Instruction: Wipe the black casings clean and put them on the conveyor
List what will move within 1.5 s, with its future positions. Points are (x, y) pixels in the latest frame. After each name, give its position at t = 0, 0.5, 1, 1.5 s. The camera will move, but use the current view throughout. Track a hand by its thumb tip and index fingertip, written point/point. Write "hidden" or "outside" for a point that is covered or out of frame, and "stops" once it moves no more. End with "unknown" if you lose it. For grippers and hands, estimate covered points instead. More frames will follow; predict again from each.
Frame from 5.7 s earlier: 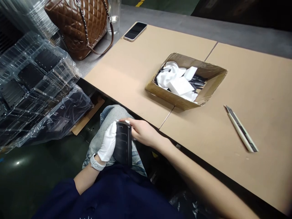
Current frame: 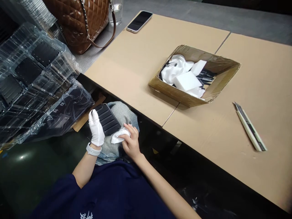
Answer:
white wiping cloth: (120, 136) (117, 134) (111, 137) (119, 135)
right hand: (123, 137)/(116, 137) (117, 134)/(113, 132) (112, 138)/(107, 137) (122, 139)/(116, 135)

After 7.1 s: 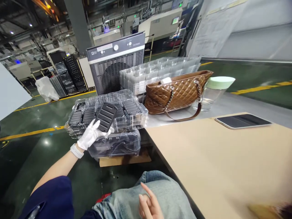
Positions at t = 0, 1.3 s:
right hand: (142, 192)/(141, 182) (146, 185)/(140, 179)

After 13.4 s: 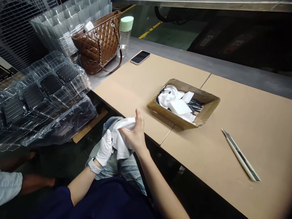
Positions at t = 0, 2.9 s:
left hand: (112, 136)/(112, 130) (107, 134)/(105, 127)

